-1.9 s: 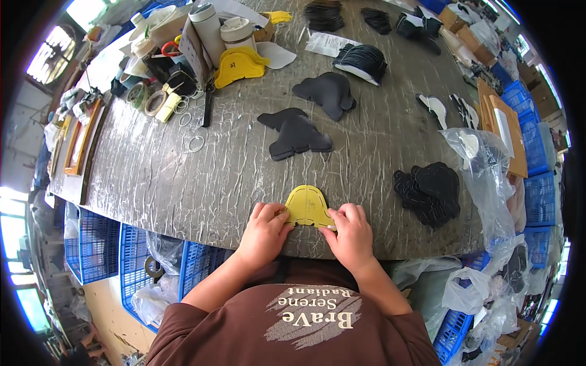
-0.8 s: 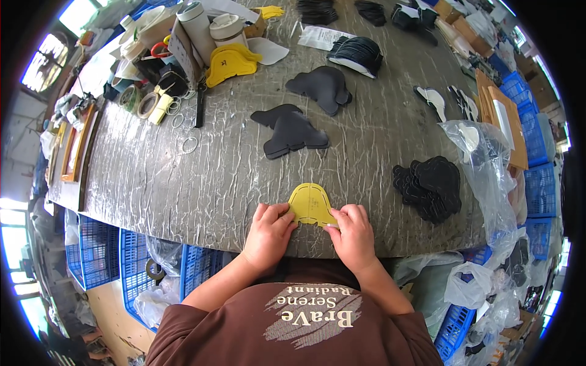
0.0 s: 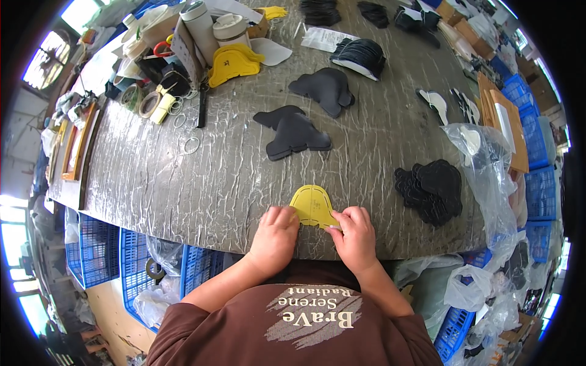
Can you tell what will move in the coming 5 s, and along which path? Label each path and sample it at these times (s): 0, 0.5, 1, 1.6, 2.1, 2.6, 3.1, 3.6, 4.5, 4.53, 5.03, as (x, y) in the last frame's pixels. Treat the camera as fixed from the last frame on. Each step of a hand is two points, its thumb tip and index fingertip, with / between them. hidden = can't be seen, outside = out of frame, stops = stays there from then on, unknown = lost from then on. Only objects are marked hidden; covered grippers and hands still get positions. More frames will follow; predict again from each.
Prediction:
white marking pen: (334, 227) (334, 203) (300, 204) (312, 190) (322, 178) (329, 180) (342, 194) (351, 218) (353, 225) (353, 224) (357, 228)
left hand: (293, 232)/(296, 221) (316, 256)/(312, 220) (321, 258)/(311, 229) (322, 256)/(315, 219) stops
right hand: (329, 231)/(334, 215) (335, 195)/(339, 195) (296, 206)/(299, 204) (309, 189)/(312, 189) (319, 177)/(322, 176) (326, 178)/(330, 178) (340, 194)/(343, 193) (346, 218)/(351, 218) (349, 225)/(355, 225) (348, 224)/(354, 224) (354, 228)/(359, 230)

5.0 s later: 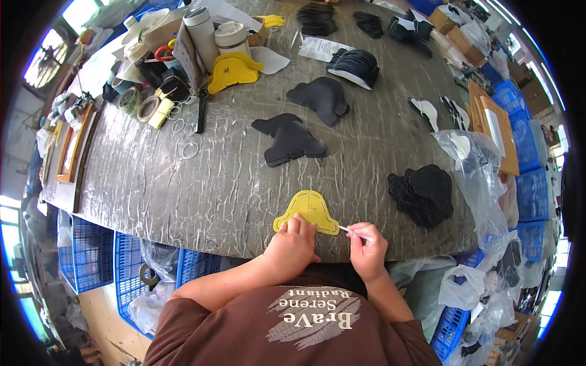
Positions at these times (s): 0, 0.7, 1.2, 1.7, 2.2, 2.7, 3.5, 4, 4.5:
yellow slotted pattern template: (308, 210) (313, 213) (312, 207) (310, 207) (309, 211) (309, 210) (310, 212) (301, 207) (267, 185)
white marking pen: (353, 231) (347, 234) (295, 226) (303, 226) (322, 221) (326, 224) (344, 229) (356, 196) hidden
left hand: (315, 260)/(309, 225) (298, 214)/(302, 209) (301, 214)/(304, 204) (299, 214)/(303, 204) (298, 216)/(301, 205) (299, 215)/(301, 205) (299, 215)/(300, 205) (291, 199)/(292, 187) (253, 166)/(252, 160)
right hand: (350, 232)/(354, 233) (345, 234)/(349, 235) (290, 228)/(297, 227) (300, 226)/(305, 226) (317, 221)/(323, 220) (319, 223)/(326, 223) (340, 228)/(346, 229) (358, 197)/(351, 193) (308, 207)/(307, 200)

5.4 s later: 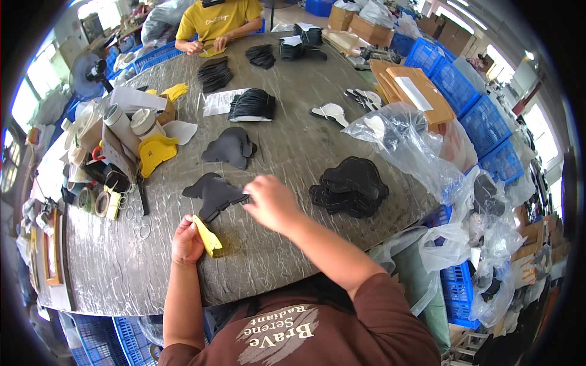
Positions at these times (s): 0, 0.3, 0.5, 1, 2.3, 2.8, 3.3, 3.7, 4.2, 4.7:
yellow slotted pattern template: (208, 237) (207, 235) (205, 236) (232, 235) (254, 245) (254, 244) (253, 245) (254, 245) (254, 244) (248, 243)
white marking pen: hidden (233, 203) (239, 206) (278, 252) (280, 254) (280, 254) (279, 254) (280, 254) (264, 233) (243, 247)
black bell-shaped fabric piece: (220, 196) (221, 200) (226, 205) (253, 252) hidden hidden hidden hidden hidden hidden
left hand: (194, 226)/(191, 219) (194, 224)/(191, 218) (192, 226)/(189, 219) (216, 225)/(215, 222) (245, 268)/(243, 261) (246, 268)/(243, 261) (245, 268)/(243, 261) (257, 276)/(255, 259) (283, 287)/(266, 256) (287, 288)/(268, 263)
right hand: (250, 205)/(253, 190) (235, 209)/(239, 200) (242, 213)/(244, 205) (269, 260)/(273, 241) (278, 260)/(276, 244) (278, 260)/(276, 245) (277, 259)/(276, 244) (278, 259)/(275, 245) (258, 232)/(260, 230) (240, 249)/(242, 247)

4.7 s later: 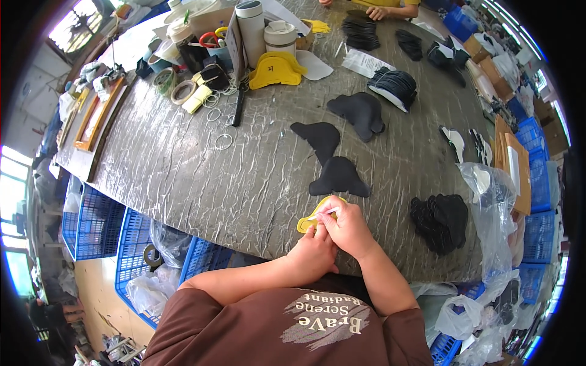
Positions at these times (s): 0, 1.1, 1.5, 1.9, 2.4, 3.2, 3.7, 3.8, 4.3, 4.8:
yellow slotted pattern template: (322, 210) (331, 215) (330, 215) (330, 215) (330, 214) (331, 215) (330, 215) (331, 215) (336, 220) (336, 213)
white marking pen: (322, 214) (350, 194) (351, 196) (359, 203) (364, 226) (364, 234) (367, 250) (362, 252) (363, 243) (319, 228)
right hand: (319, 214)/(322, 214) (347, 191)/(350, 192) (349, 194)/(352, 194) (357, 201)/(360, 201) (360, 227)/(364, 227) (361, 234)/(365, 234) (364, 249)/(369, 250) (360, 251)/(364, 252) (358, 242)/(362, 243) (313, 228)/(319, 228)

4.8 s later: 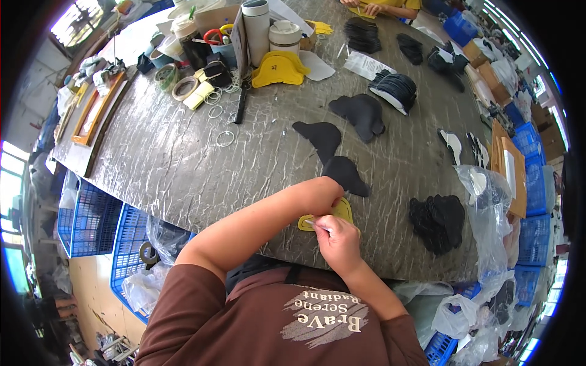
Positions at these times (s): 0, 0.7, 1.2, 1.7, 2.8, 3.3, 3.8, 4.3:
yellow slotted pattern template: (335, 212) (333, 215) (333, 217) (333, 218) (324, 186) (312, 179) (296, 172) (328, 212)
white marking pen: (320, 226) (340, 224) (346, 228) (354, 233) hidden hidden hidden (351, 221)
black bell-shaped fabric piece: hidden hidden hidden hidden (328, 217) (436, 218) (447, 218) (447, 218)
black bell-shaped fabric piece: (342, 175) (342, 175) (342, 175) (342, 175) (342, 175) (342, 175) (342, 174) (317, 228)
left hand: (326, 215)/(330, 206) (326, 217)/(330, 207) (326, 218)/(328, 208) (325, 218)/(327, 207) (307, 170)/(307, 165) (296, 163)/(298, 158) (292, 158)/(295, 154) (324, 196)/(324, 186)
right hand: (314, 227)/(319, 226) (337, 223)/(343, 224) (342, 224)/(348, 226) (352, 230)/(356, 231) (347, 215)/(351, 201) (444, 225)/(453, 214) (345, 200)/(356, 186) (340, 236)/(351, 217)

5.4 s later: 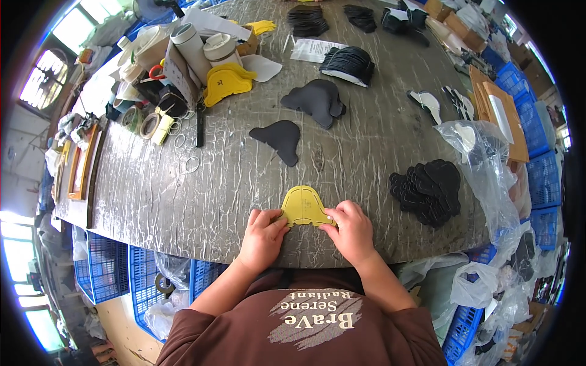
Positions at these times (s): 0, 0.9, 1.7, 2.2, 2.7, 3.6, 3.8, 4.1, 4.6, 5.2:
white marking pen: (332, 222) hidden (296, 203) (307, 183) (318, 178) (332, 190) (337, 202) (334, 199) (344, 217) (345, 233)
left hand: (285, 230)/(285, 220) (310, 256)/(307, 221) (317, 259)/(306, 225) (318, 258)/(311, 221) stops
right hand: (323, 229)/(327, 214) (325, 220)/(330, 211) (293, 202)/(297, 200) (301, 182)/(306, 181) (313, 175)/(318, 175) (329, 190)/(333, 189) (333, 202)/(336, 201) (332, 201)/(334, 201) (342, 217)/(345, 218) (340, 232)/(344, 232)

